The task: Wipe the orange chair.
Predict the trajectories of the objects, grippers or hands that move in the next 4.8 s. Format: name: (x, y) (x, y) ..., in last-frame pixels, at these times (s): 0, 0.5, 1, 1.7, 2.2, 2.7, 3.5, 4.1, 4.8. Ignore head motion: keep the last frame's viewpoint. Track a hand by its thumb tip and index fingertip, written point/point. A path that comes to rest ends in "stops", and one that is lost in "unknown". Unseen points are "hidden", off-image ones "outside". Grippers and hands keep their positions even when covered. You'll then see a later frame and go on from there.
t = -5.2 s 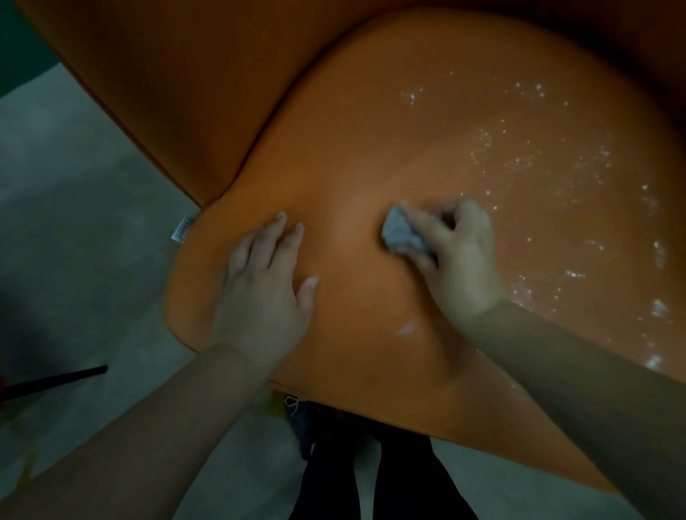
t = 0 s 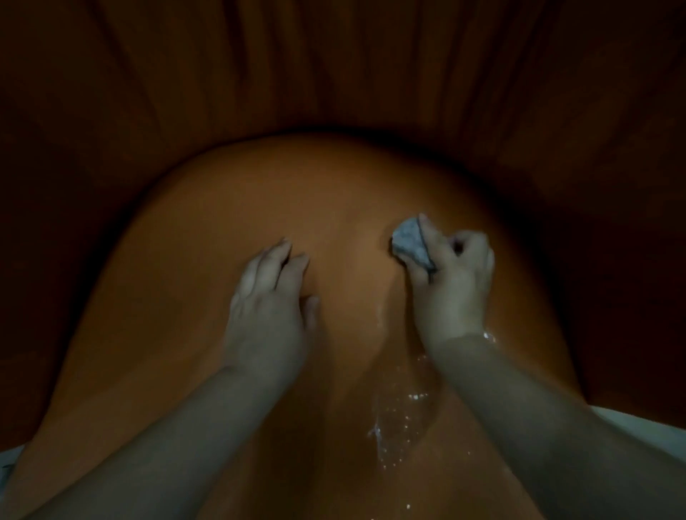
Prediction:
small gray cloth: hidden hidden (412, 305) (389, 268) (383, 348) (362, 369) (327, 437) (362, 473) (396, 485)

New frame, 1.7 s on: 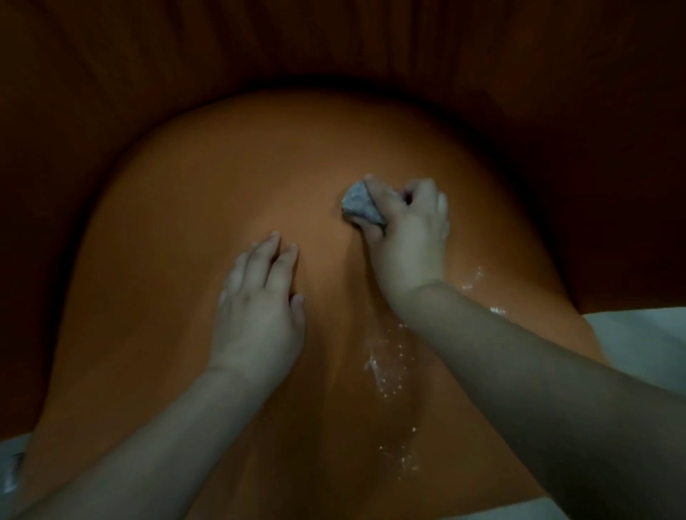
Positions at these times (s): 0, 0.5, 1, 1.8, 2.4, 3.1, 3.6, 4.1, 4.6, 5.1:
small gray cloth: (361, 204) (367, 283) (350, 306) (325, 376) (365, 406) (399, 411) (495, 382) (519, 336) (494, 285) (454, 270)
left hand: (296, 293)/(288, 244) (320, 343)/(307, 283) (309, 374)/(302, 317) (282, 409)/(273, 352) (244, 448)/(245, 394) (331, 439)/(328, 381) (388, 382)/(381, 326) (405, 359)/(395, 308) (407, 336)/(402, 287) (395, 334)/(397, 288)
right hand: (362, 217)/(368, 175) (375, 300)/(370, 254) (360, 323)/(357, 280) (339, 389)/(330, 345) (376, 428)/(375, 384) (405, 429)/(410, 387) (488, 393)/(508, 358) (507, 347)/(539, 312) (485, 303)/(513, 264) (451, 287)/(467, 242)

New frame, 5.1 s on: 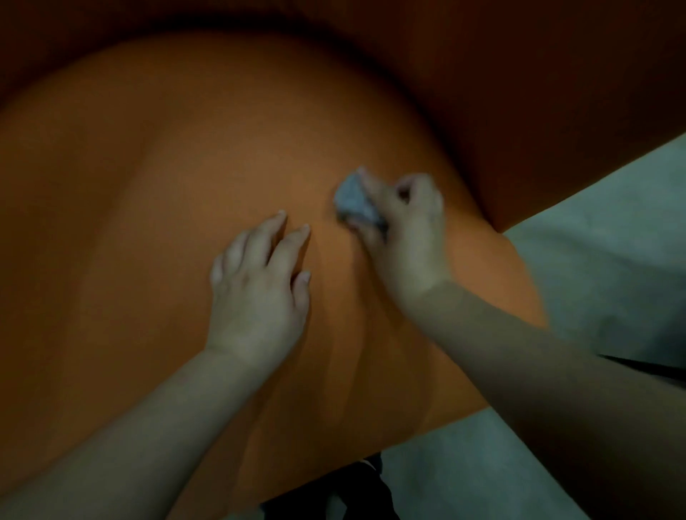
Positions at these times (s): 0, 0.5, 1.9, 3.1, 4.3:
small gray cloth: (355, 201) (322, 266) (314, 329) hidden hidden
left hand: (304, 275)/(300, 228) (275, 282)/(274, 238) (114, 436)/(90, 353) unknown
right hand: (356, 219)/(362, 168) (334, 281)/(320, 232) (299, 350)/(316, 279) unknown

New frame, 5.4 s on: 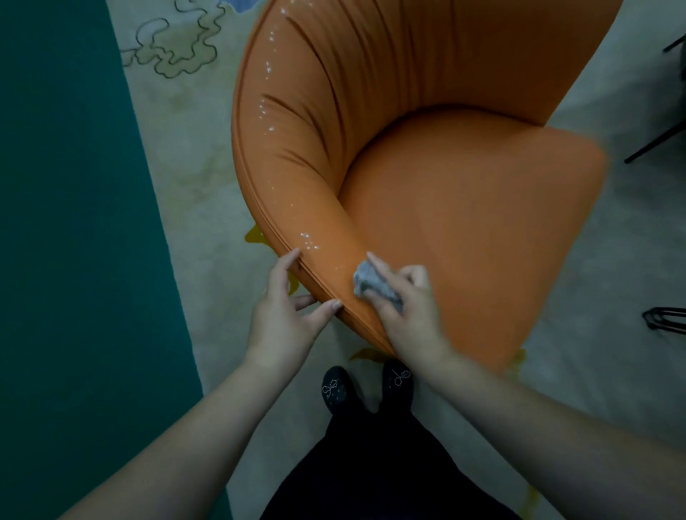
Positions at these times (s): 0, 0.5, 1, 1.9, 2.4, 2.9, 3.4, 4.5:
small gray cloth: (373, 282) (347, 280) (303, 227) (279, 190) (283, 190) (271, 148) (259, 89) (286, 28)
left hand: (342, 304)/(302, 249) (313, 278)/(262, 224) (292, 244)/(245, 206) (255, 200)/(230, 152) (251, 178)/(227, 130) (249, 159)/(230, 112) (240, 116)/(235, 71) (251, 57)/(253, 17)
right hand: (365, 288)/(372, 248) (340, 290)/(339, 247) (304, 241)/(294, 198) (281, 208)/(270, 160) (278, 203)/(275, 154) (266, 159)/(265, 114) (262, 105)/(255, 63) (277, 24)/(290, 9)

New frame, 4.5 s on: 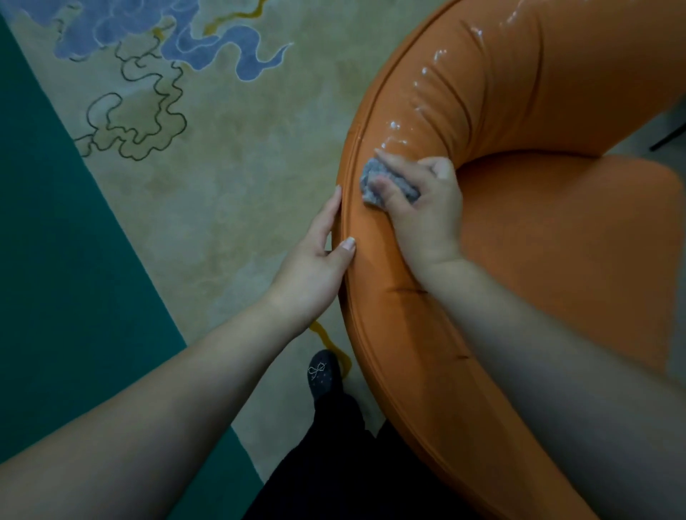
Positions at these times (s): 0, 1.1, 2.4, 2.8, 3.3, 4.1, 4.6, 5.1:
small gray cloth: (384, 182) (381, 169) (423, 117) (430, 93) (438, 74) (435, 90) (472, 36) (492, 27)
left hand: (351, 236)/(339, 179) (351, 187)/(344, 137) (396, 61)/(399, 36) (405, 65)/(409, 28) stops
right hand: (374, 182)/(382, 156) (367, 175)/(381, 134) (413, 116)/(440, 90) (417, 92)/(446, 67) (427, 71)/(452, 48) (422, 86)/(448, 63) (463, 33)/(488, 10) (481, 24)/(502, 4)

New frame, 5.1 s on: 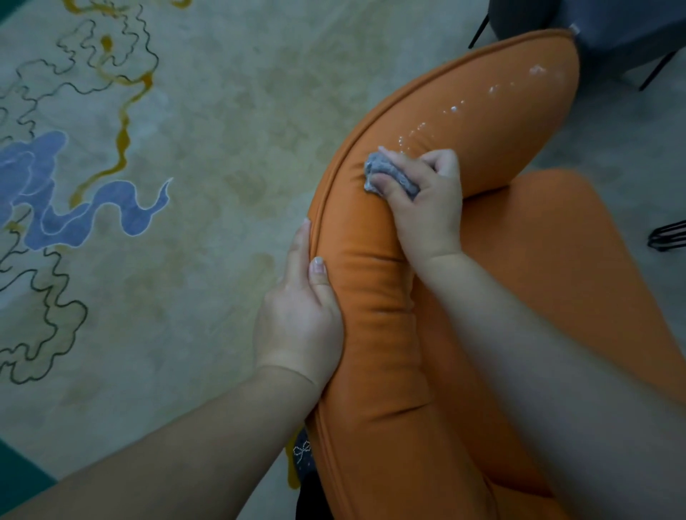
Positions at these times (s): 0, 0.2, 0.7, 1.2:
small gray cloth: (386, 174) (391, 182) (397, 182) (398, 215)
right hand: (373, 177)/(383, 149) (375, 184)/(388, 155) (383, 188)/(393, 153) (380, 222)/(398, 181)

